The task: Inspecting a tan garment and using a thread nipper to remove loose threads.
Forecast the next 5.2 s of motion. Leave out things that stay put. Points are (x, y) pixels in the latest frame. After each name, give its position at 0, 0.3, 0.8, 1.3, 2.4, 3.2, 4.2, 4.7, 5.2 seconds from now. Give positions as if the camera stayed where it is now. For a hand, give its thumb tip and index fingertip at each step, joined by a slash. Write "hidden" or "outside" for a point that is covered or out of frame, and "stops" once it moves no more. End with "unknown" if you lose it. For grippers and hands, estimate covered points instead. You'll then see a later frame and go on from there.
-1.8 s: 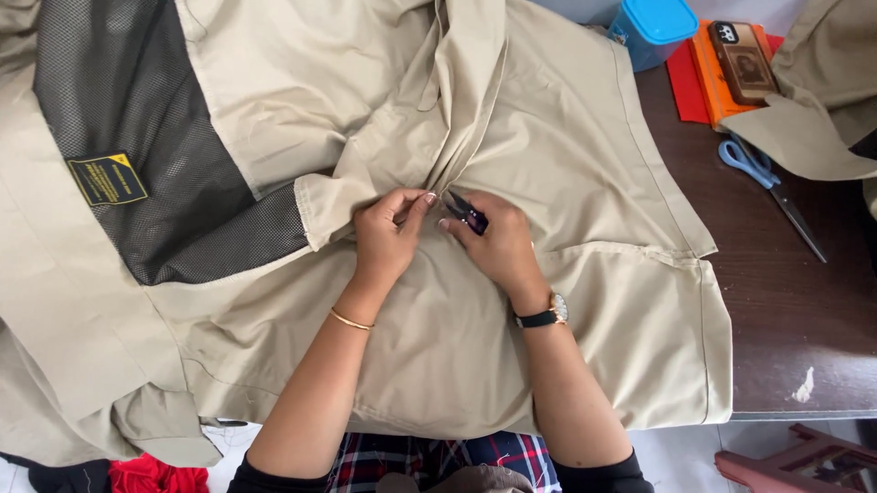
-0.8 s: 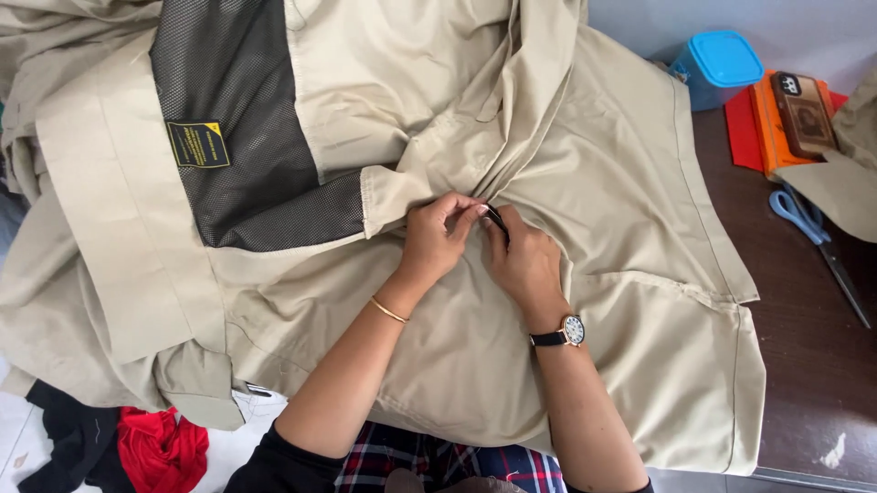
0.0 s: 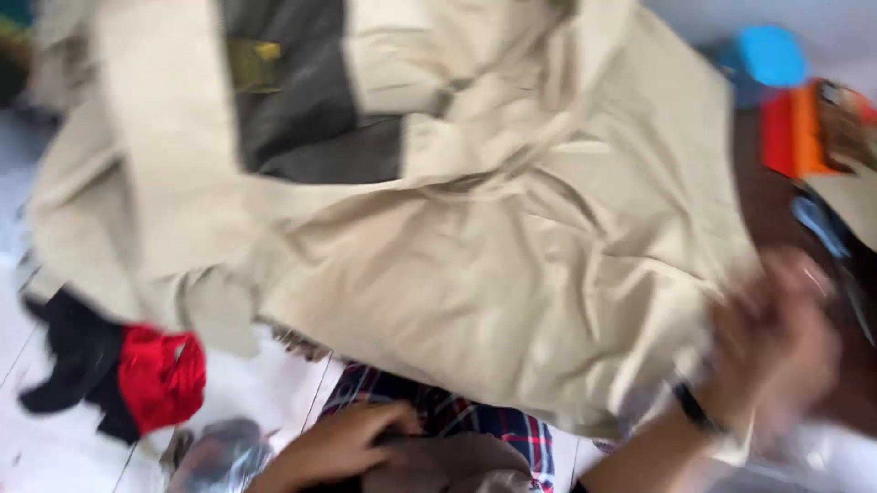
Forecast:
tan shirt with black mesh lining: (459, 164) (459, 164) (458, 175) (443, 182) (497, 188) (484, 187) (409, 218) (477, 156) (491, 150)
dark purple thread nipper: hidden hidden (711, 480) outside outside (801, 322) outside hidden hidden
left hand: (404, 463)/(409, 440) (274, 383)/(289, 373) (293, 324)/(296, 342) (322, 409)/(318, 409) (266, 331)/(301, 309) (263, 320)/(288, 304) unknown

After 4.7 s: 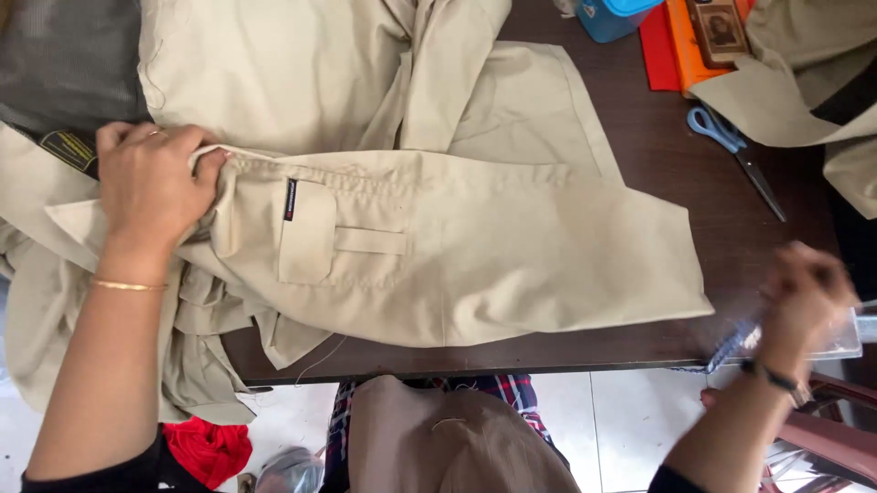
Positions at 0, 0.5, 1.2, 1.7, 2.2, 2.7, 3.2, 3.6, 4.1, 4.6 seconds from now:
tan shirt with black mesh lining: (370, 171) (369, 172) (363, 170) (370, 168) (351, 160) (343, 168) (345, 171) (344, 178) stops
dark purple thread nipper: hidden hidden (510, 230) (518, 239) (494, 261) (468, 283) (441, 308) (437, 305) (346, 296) (374, 296)
left hand: (217, 155)/(211, 150) (271, 196)/(266, 164) (259, 236)/(241, 201) (289, 222)/(280, 223) (218, 222)/(221, 226) (319, 301)/(292, 261) (315, 279)/(313, 282) (320, 306)/(320, 306) (311, 307)/(314, 306) (325, 433)/(315, 421)

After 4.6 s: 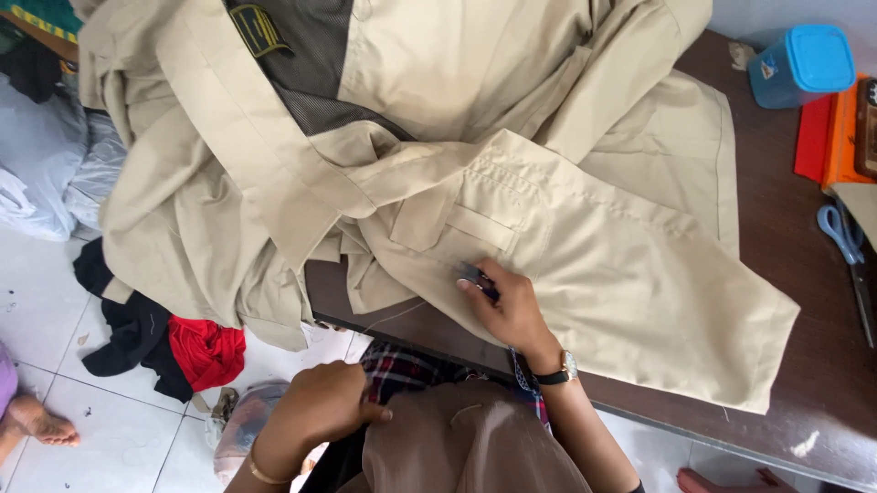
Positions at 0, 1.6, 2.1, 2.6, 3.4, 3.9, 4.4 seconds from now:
tan shirt with black mesh lining: (486, 157) (486, 157) (484, 155) (485, 206) (519, 210) (536, 211) (523, 205)
dark purple thread nipper: (481, 282) hidden (754, 393) hidden hidden hidden (596, 317)
left hand: (392, 396)/(380, 380) (300, 289)/(268, 269) (270, 214)/(274, 189) (107, 177)/(145, 171) unknown
right hand: (464, 283)/(470, 278) (548, 306)/(533, 301) (733, 371)/(748, 385) (783, 389)/(794, 377) unknown

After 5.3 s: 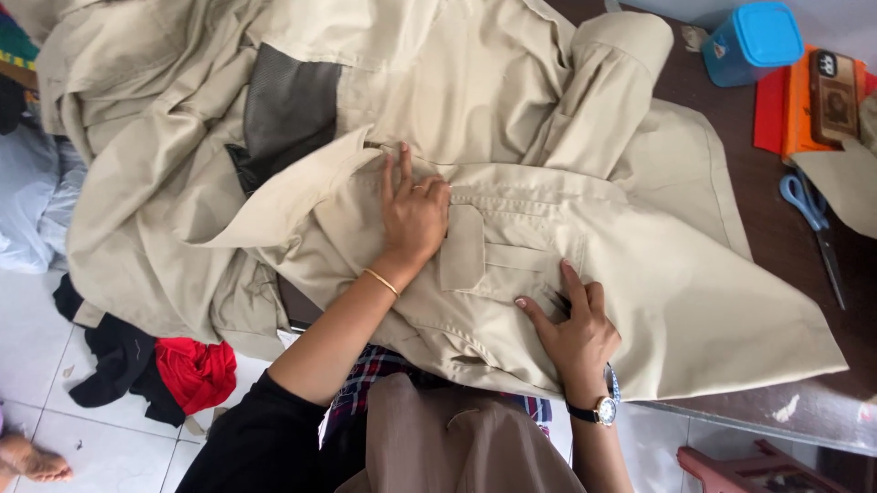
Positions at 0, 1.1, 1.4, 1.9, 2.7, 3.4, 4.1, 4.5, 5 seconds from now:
dark purple thread nipper: (560, 300) (557, 284) (456, 217) (446, 207) (528, 211) (527, 212) (530, 215) (511, 195) (501, 178)
left hand: (448, 185)/(446, 189) (423, 177)/(429, 180) (426, 177)/(431, 180) (430, 182)/(431, 186) (471, 197)/(469, 192) (467, 190)/(465, 196) (459, 181)/(458, 188) (460, 176)/(458, 180) (469, 189)/(472, 188)
right hand: (515, 301)/(564, 266) (539, 290)/(552, 266) (451, 225)/(463, 214) (439, 212)/(454, 211) (535, 204)/(522, 203) (534, 204)/(522, 202) (536, 204)/(525, 203) (489, 198)/(496, 181) (488, 182)/(494, 184)

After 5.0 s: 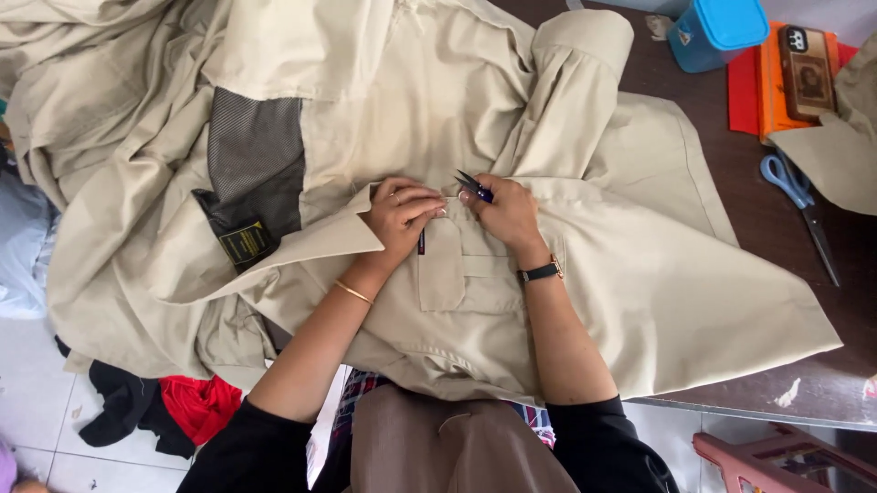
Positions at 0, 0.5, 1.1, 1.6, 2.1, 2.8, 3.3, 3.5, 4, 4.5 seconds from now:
dark purple thread nipper: (476, 188) (470, 198) (470, 194) (471, 195) (469, 196) (469, 194) (503, 199) (474, 237) (456, 227) (457, 221)
left hand: (441, 203)/(445, 202) (436, 201)/(444, 205) (445, 207)/(449, 208) (447, 207)/(447, 210) (409, 189)/(416, 196) (445, 201)/(446, 197) (434, 192)/(438, 195) (436, 200)/(440, 199) (436, 198)/(435, 207) (442, 198)/(441, 206)
right hand: (463, 192)/(470, 193) (458, 203)/(464, 192) (467, 200)/(466, 200) (467, 199)/(468, 200) (467, 200)/(469, 196) (466, 200)/(469, 196) (483, 201)/(491, 191) (460, 232)/(467, 228) (445, 232)/(463, 228) (448, 230)/(463, 226)

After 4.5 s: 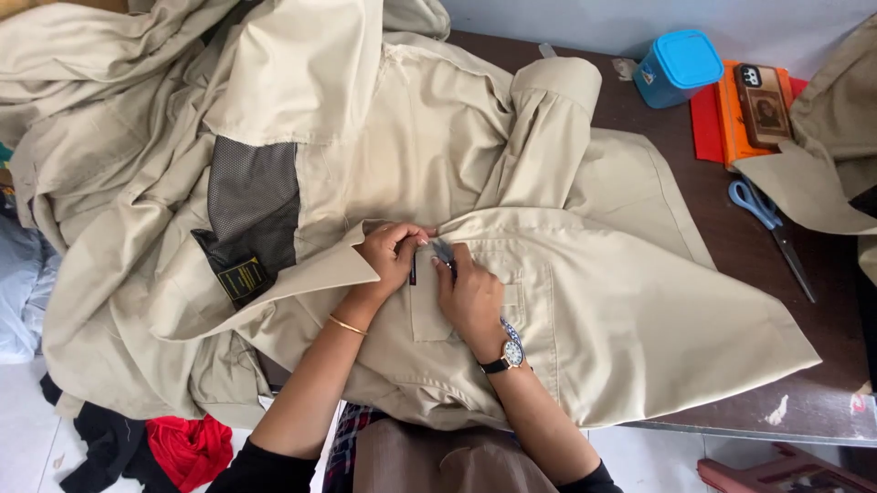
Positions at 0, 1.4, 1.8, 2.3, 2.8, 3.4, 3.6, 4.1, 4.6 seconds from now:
dark purple thread nipper: (444, 255) (439, 257) (459, 244) (452, 253) (429, 269) (458, 267) (449, 271) (441, 275) (443, 277)
left hand: (429, 234)/(428, 241) (413, 338)/(413, 325) (428, 280)/(408, 256) (428, 280)/(416, 266) (422, 276)/(413, 270) (415, 281)/(412, 262) (415, 281)/(412, 264) stops
right hand: (436, 264)/(451, 260) (432, 259)/(427, 238) (435, 246)/(434, 245) (432, 256)/(431, 257) (414, 276)/(414, 266) (442, 270)/(445, 256) (439, 282)/(450, 259) (430, 282)/(443, 266) (432, 288)/(447, 269)

